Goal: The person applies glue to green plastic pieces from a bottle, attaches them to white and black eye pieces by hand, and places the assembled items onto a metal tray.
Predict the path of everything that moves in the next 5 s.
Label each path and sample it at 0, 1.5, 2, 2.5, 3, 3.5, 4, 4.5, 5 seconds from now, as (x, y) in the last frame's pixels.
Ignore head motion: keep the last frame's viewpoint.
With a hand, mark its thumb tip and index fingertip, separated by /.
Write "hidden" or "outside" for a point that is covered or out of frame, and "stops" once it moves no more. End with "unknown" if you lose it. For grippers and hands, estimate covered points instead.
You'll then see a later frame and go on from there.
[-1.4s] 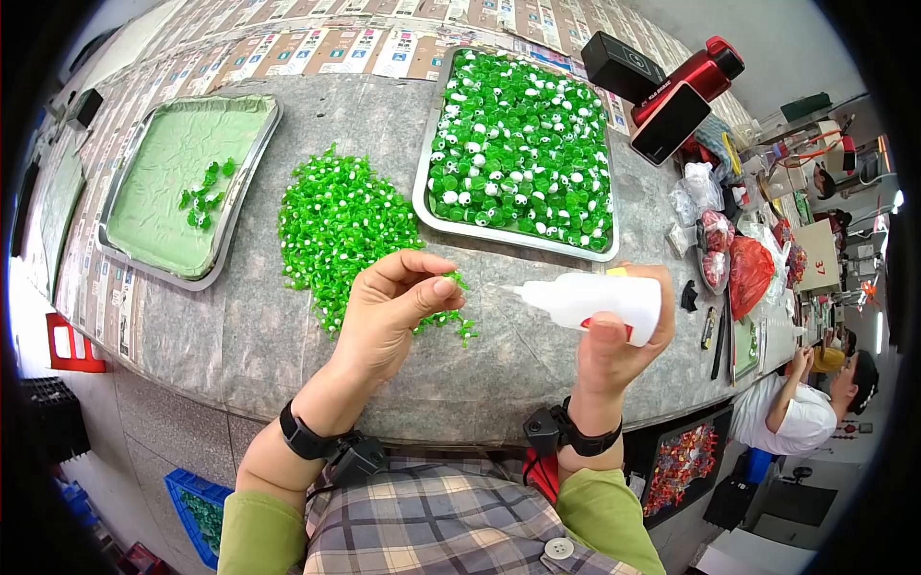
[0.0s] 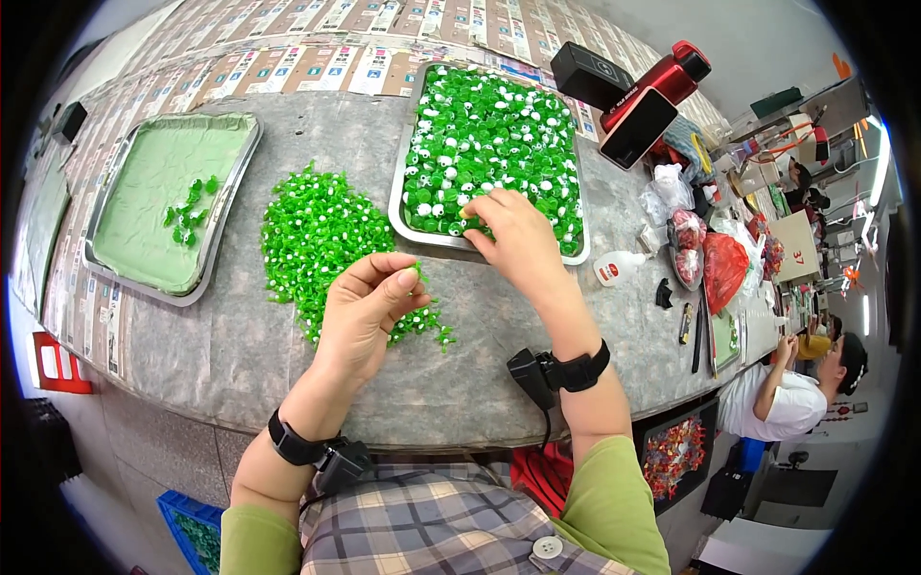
white glue bottle with red label: (616, 267) (616, 267) (616, 267) (616, 267) (616, 267) (616, 267) (616, 267) (616, 267) (605, 240)
small green plastic piece: (419, 272) (444, 291) (447, 305) (447, 307) (417, 279) hidden hidden hidden hidden
white, black and green eye piece: hidden (460, 294) (457, 302) (457, 306) (425, 275) hidden hidden hidden hidden
small green plastic piece: hidden hidden hidden hidden hidden hidden (446, 307) (432, 289) (425, 285)
left hand: (406, 273)/(409, 263) (428, 294)/(430, 282) (441, 314)/(438, 302) (442, 315)/(438, 305) (410, 283)/(408, 277) (190, 204)/(176, 189) (458, 323)/(458, 293) (421, 291)/(427, 282) (412, 286)/(416, 276)
right hand: (476, 234)/(477, 218) (471, 302)/(470, 278) (471, 302)/(457, 282) (466, 303)/(450, 290) (460, 291)/(454, 283) (443, 345)/(446, 329) (463, 308)/(455, 304) (637, 259)/(652, 253) (600, 250)/(602, 220)

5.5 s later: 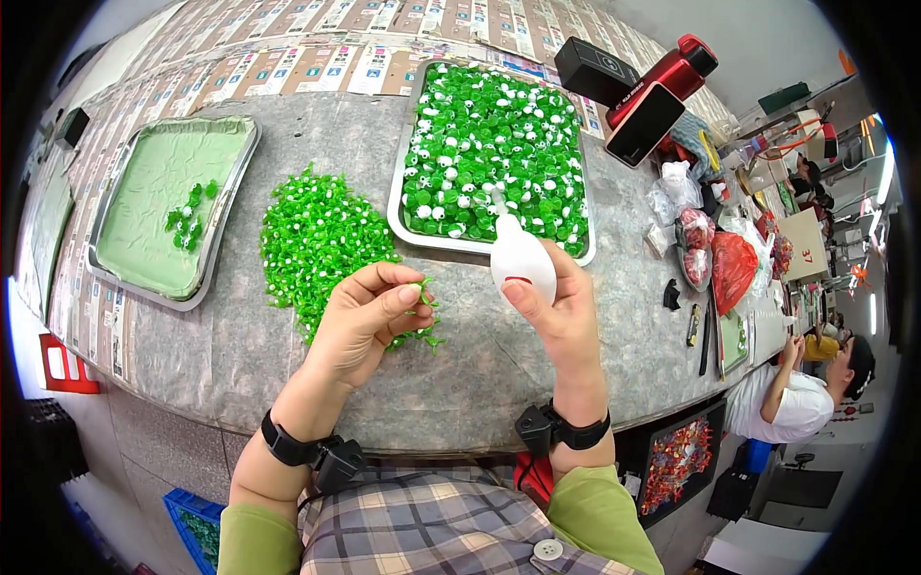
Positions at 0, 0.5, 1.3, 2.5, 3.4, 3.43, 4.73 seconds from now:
white glue bottle with red label: (521, 264) (571, 286) (549, 313) (554, 310) (635, 264) (635, 266) (632, 271)
small green plastic piece: (424, 289) (427, 292) (431, 295) (427, 292) (423, 285) (422, 286) (440, 299)
left hand: (410, 289)/(415, 279) (411, 290)/(412, 280) (416, 292)/(421, 288) (415, 293)/(414, 276) (409, 287)/(409, 275) (409, 287)/(410, 275) (429, 299)/(433, 288)
right hand: (505, 288)/(509, 254) (558, 308)/(583, 262) (538, 337)/(568, 292) (563, 328)/(570, 288) (631, 261)/(642, 243) (631, 264)/(642, 246) (459, 305)/(459, 279)

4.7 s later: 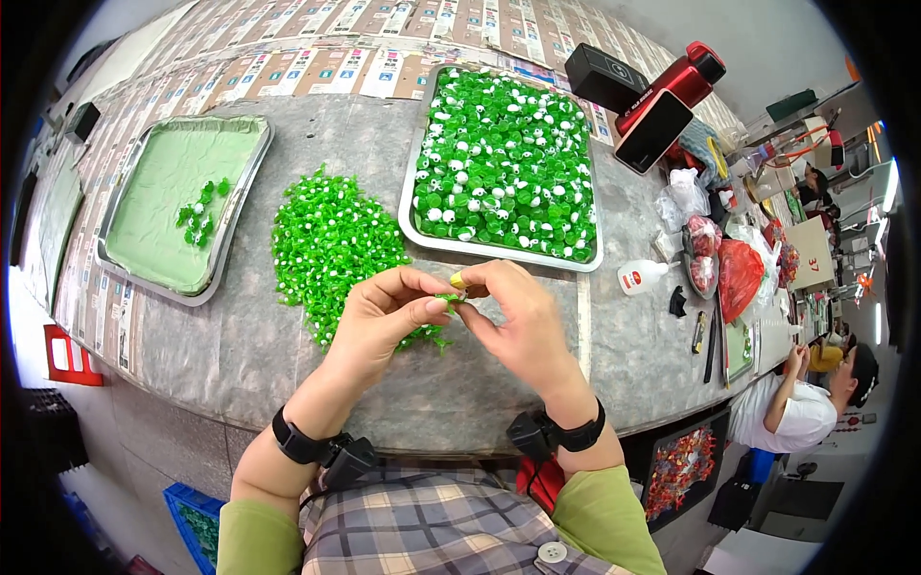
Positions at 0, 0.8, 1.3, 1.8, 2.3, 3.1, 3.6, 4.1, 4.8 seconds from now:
white glue bottle with red label: (639, 276) (639, 276) (639, 276) (639, 276) (639, 276) (639, 276) (648, 267) (604, 274) (550, 317)
small green plastic piece: hidden hidden hidden hidden hidden (417, 284) (431, 290) (439, 296) (441, 305)
left hand: (438, 299)/(443, 289) (432, 295)/(434, 284) (441, 309)/(439, 298) (443, 310)/(439, 298) (193, 218)/(190, 217) (415, 286)/(427, 273) (420, 292)/(436, 275) (423, 294)/(433, 284) (423, 298)/(424, 295)
right hand: (468, 306)/(468, 281) (473, 304)/(474, 280) (471, 303)/(463, 283) (467, 297)/(455, 284) (453, 340)/(458, 331) (671, 259)/(670, 253) (632, 272)/(645, 262) (609, 297)/(623, 255) (529, 342)/(569, 290)

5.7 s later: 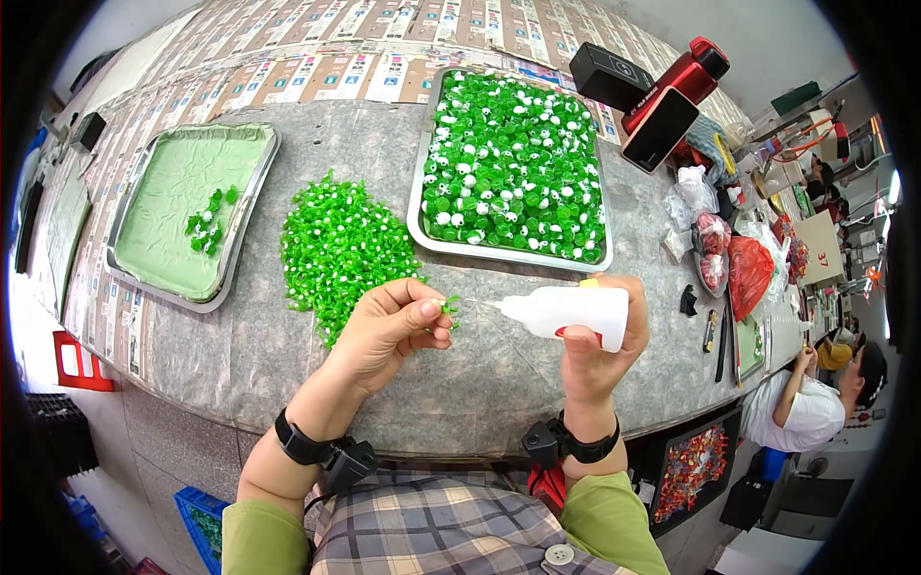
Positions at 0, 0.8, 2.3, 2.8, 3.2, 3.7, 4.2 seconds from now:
white glue bottle with red label: (570, 313) (584, 307) (644, 276) stops
white, black and green eye piece: hidden hidden (501, 242) (468, 307) (466, 306) (463, 305) (464, 313)
left hand: (432, 301)/(433, 303) (432, 302)/(434, 290) (429, 300)/(435, 291) (441, 307)/(447, 297) (438, 307)/(444, 300) (442, 307)/(441, 298) (449, 324)/(445, 314)
right hand: (558, 337)/(590, 290) (584, 325)/(607, 286) (503, 252)/(506, 233) (471, 315)/(466, 294) (475, 317)/(467, 294) (474, 317)/(474, 294) (475, 320)/(462, 295)

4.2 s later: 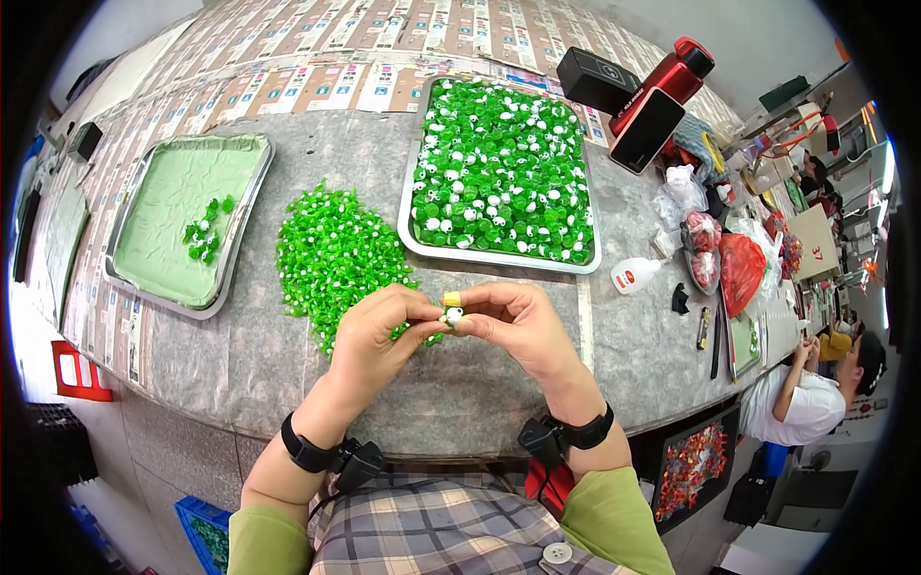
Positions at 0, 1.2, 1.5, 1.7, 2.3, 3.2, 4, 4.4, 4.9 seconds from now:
white glue bottle with red label: (632, 275) (632, 275) (632, 275) (632, 275) (632, 275) (632, 275) (585, 269) (573, 321) (549, 334)
small green plastic piece: (445, 318) (222, 225) hidden hidden hidden hidden hidden hidden hidden
white, black and green eye piece: (453, 315) (227, 218) hidden hidden hidden hidden hidden hidden hidden
small green plastic piece: hidden hidden hidden hidden hidden (422, 285) (433, 297) (437, 304) (441, 308)
left hand: (440, 326)/(435, 316) (228, 230)/(220, 225) (303, 244)/(298, 222) (401, 294)/(399, 288) (446, 335)/(439, 329) (410, 281)/(415, 274) (416, 295)/(422, 288) (419, 298)/(426, 295) (421, 300)/(431, 298)
right hand: (464, 321)/(451, 297) (459, 321)/(460, 312) (447, 338)/(444, 321) (467, 326)/(467, 309) (473, 302)/(481, 294) (673, 264)/(688, 255) (561, 298)/(580, 249) (536, 360)/(592, 295) (499, 369)/(567, 306)

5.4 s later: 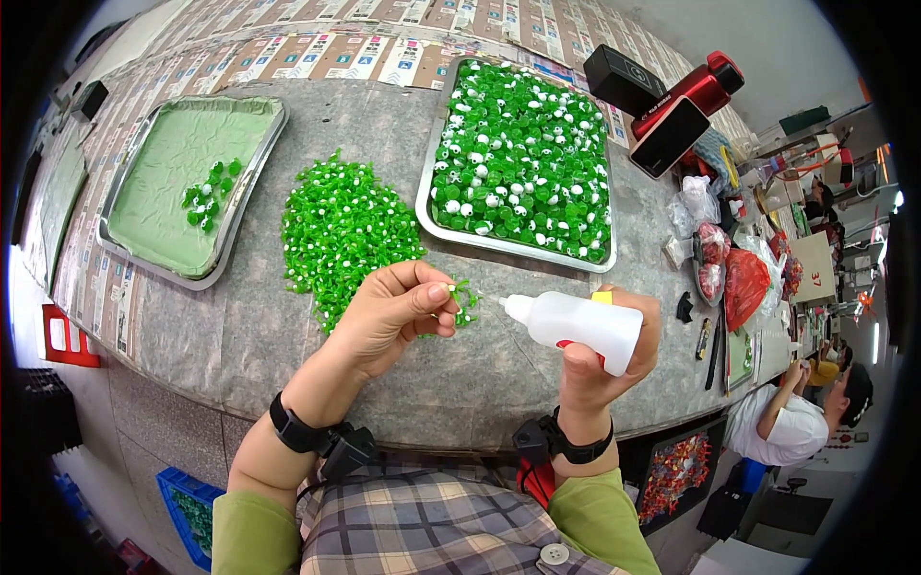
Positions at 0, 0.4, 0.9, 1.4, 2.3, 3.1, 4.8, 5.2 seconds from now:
white glue bottle with red label: (578, 326) (590, 326) (573, 321) (682, 244) (652, 266) stops
small green plastic piece: (458, 293) (458, 292) (454, 286) (446, 281) (444, 274) (453, 287) (461, 299) (246, 182)
white, black and green eye piece: hidden hidden hidden hidden hidden (471, 284) (470, 296) (253, 178)
left hand: (440, 284)/(443, 287) (441, 284)/(443, 284) (438, 286)/(440, 271) (434, 279)/(437, 268) (430, 270)/(433, 259) (439, 284)/(447, 273) (455, 306)/(450, 296) (245, 188)/(241, 187)
right hand: (532, 361)/(600, 301) (550, 357)/(608, 298) (531, 347)/(594, 296) (678, 253)/(690, 235) (528, 231)/(528, 217) (484, 291)/(473, 262) (480, 297)/(466, 280) (494, 291)/(498, 277)

